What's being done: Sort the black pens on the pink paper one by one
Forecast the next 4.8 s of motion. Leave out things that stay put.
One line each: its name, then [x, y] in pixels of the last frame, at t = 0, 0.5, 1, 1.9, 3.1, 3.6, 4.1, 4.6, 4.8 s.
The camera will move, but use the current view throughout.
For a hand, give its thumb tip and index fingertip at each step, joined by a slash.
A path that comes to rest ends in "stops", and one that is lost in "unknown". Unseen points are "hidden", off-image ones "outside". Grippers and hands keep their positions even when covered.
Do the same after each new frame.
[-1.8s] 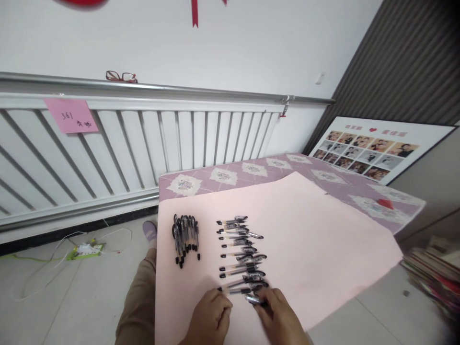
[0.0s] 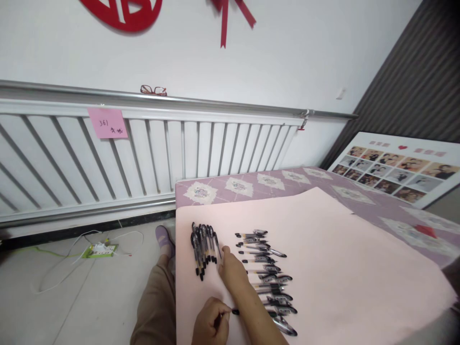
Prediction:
black gel pen: [218, 251] [226, 297] [245, 319] outside outside outside outside stops
clear and black pen cap: hidden [221, 278] [250, 304] outside outside outside outside outside outside
left hand: [224, 314]/[229, 316] [223, 305]/[228, 305] [245, 329]/[245, 326] outside outside outside outside outside outside
right hand: [225, 265]/[222, 251] [235, 330]/[238, 314] [261, 335]/[252, 325] [326, 325]/[322, 344] outside outside outside outside outside

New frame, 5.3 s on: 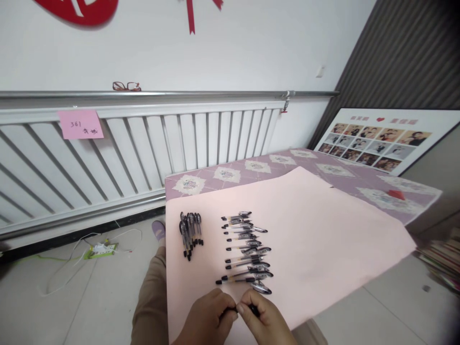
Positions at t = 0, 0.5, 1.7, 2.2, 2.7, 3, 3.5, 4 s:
black gel pen: [225, 312] [222, 309] [220, 299] [224, 300] [239, 297] stops
left hand: [228, 313]/[234, 315] [225, 312]/[236, 309] [236, 295]/[241, 296] [241, 297]/[247, 298] [258, 295]/[264, 295] [256, 291]/[263, 293] [256, 295]/[263, 295] [256, 289]/[259, 293]
right hand: [238, 300]/[246, 316] [246, 300]/[245, 300] [255, 300]/[248, 299] [262, 302]/[255, 303] [273, 294]/[262, 286] [273, 289]/[264, 289] [279, 289]/[273, 294] [278, 292]/[271, 295]

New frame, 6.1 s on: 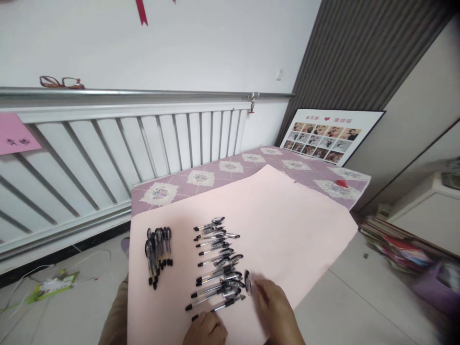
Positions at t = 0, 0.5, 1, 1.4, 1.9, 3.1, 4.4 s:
bunch of uncapped black pens: [218, 261] [218, 261] [219, 260] [220, 256] [219, 253] [219, 240] [215, 234]
right hand: [257, 287]/[252, 284] [250, 288]/[251, 270] [235, 304]/[235, 265] [232, 292]/[226, 264] [230, 296]/[221, 262] [226, 273]/[217, 241] [222, 261]/[213, 233]

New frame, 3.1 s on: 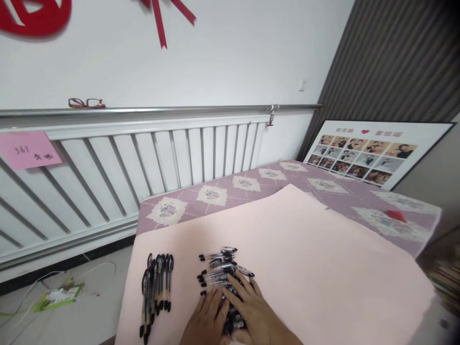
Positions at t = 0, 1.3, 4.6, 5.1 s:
black gel pen: [170, 282] [170, 282] [184, 289] [183, 329]
clear and black pen cap: hidden hidden [193, 273] [203, 309]
bunch of uncapped black pens: [226, 284] [222, 274] [214, 292] [214, 292]
left hand: [229, 336]/[229, 299] [225, 315]/[226, 283] [174, 299]/[177, 300] unknown
right hand: [234, 340]/[223, 287] [229, 317]/[219, 273] unknown

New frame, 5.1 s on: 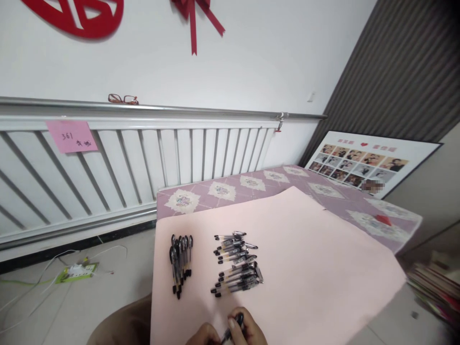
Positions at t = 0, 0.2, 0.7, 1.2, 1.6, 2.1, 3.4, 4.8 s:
black gel pen: [213, 289] [215, 302] outside outside outside [219, 344] [205, 328] [205, 323]
clear and black pen cap: [231, 274] [237, 287] [260, 330] [249, 338] [249, 337] [251, 340] [247, 336] [247, 338]

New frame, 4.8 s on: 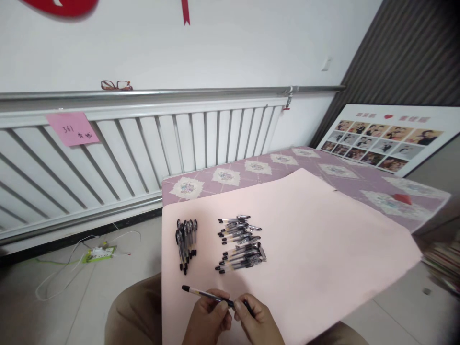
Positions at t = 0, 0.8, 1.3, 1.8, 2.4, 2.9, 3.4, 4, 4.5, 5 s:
black gel pen: [208, 295] [206, 296] [219, 293] [230, 291] [229, 293] [236, 283] [238, 279] [240, 274] stops
clear and black pen cap: [249, 308] [252, 307] [258, 310] [266, 307] [275, 296] [270, 283] [266, 286] [271, 280] [259, 281] [255, 275]
left hand: [228, 300]/[227, 298] [223, 294]/[224, 294] [230, 299]/[231, 294] [251, 307]/[255, 296] [245, 293]/[248, 294] [249, 276]/[250, 278] [234, 282]/[239, 280] [236, 276]/[239, 276] [223, 297]/[231, 297] [222, 299]/[230, 301]
right hand: [234, 298]/[237, 315] [237, 300]/[239, 304] [246, 303]/[245, 310] [255, 301]/[254, 305] [267, 292]/[262, 292] [264, 278]/[260, 282] [264, 285]/[259, 284] [268, 275]/[261, 272] [264, 284]/[261, 283] [264, 279]/[257, 273]

